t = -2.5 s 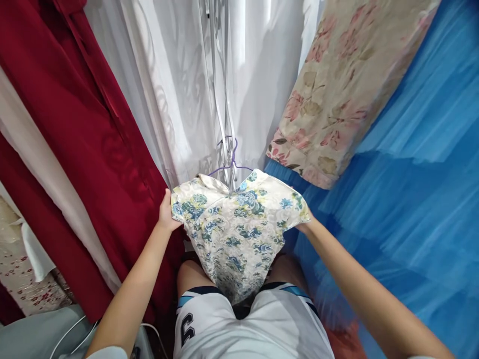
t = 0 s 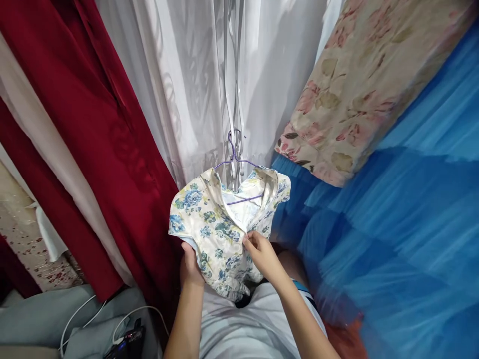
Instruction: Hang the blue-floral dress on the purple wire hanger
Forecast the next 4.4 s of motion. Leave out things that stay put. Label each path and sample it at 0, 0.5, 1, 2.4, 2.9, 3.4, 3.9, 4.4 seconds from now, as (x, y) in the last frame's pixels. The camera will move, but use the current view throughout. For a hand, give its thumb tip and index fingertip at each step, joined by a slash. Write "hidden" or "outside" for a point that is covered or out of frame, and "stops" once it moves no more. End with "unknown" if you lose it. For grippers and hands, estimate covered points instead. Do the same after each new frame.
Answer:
blue-floral white dress: (225, 237) (228, 235) (232, 224) (228, 222) (234, 232) (240, 264) (291, 247) (238, 236)
right hand: (243, 239)/(243, 244) (246, 247)/(251, 257) (236, 243)/(239, 252) (232, 188)/(233, 194) (233, 225)/(235, 229) (239, 252)/(238, 255) (296, 202)/(301, 204) (247, 171)/(251, 176)

